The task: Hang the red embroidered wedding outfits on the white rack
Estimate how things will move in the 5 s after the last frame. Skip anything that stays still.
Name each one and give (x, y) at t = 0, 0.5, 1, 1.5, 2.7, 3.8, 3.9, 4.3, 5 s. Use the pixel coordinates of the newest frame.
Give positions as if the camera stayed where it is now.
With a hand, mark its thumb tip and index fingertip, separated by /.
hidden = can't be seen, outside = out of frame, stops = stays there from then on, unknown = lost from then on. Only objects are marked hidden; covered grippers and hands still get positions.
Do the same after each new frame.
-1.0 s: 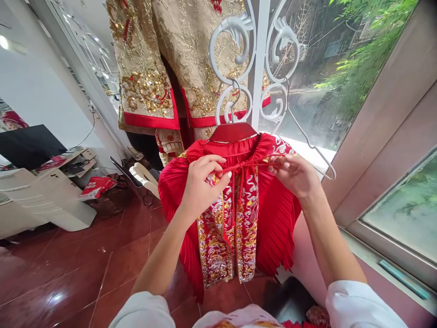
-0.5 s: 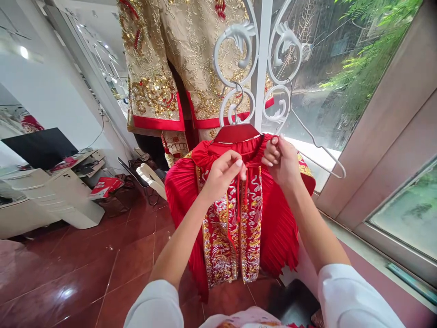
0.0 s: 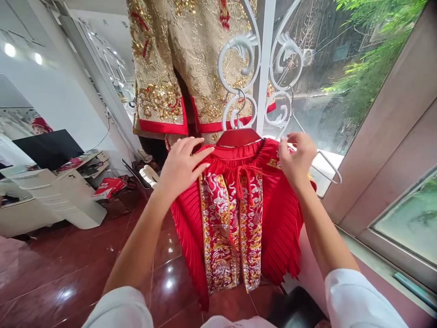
red embroidered pleated skirt on hanger: (234, 211) (232, 215) (232, 215) (230, 212) (234, 218) (234, 215) (237, 215) (244, 216) (246, 212)
left hand: (209, 166)/(215, 153) (203, 146)/(200, 152) (205, 160)/(203, 144) (227, 175)/(228, 179) (215, 160)/(216, 176) (144, 194)/(148, 204) unknown
right hand: (281, 140)/(280, 143) (266, 135)/(277, 147) (257, 159)/(262, 142) (244, 172)/(254, 180) (279, 144)/(278, 150) (212, 247)/(204, 258) (220, 233)/(212, 239) (269, 158)/(265, 142) (275, 145)/(280, 153)

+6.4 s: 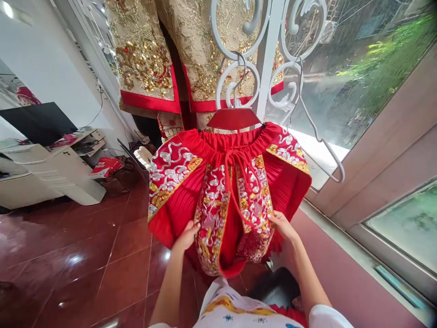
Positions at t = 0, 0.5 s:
left hand: (207, 223)/(209, 223) (172, 204)/(160, 199)

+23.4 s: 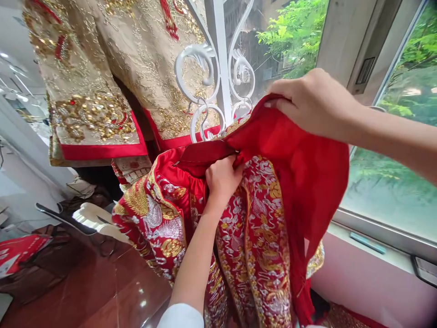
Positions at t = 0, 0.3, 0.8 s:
red embroidered pleated skirt on hanger: (239, 219) (227, 225) (223, 223)
right hand: (270, 104)/(270, 110) (272, 161)/(264, 148) (319, 153)/(317, 162)

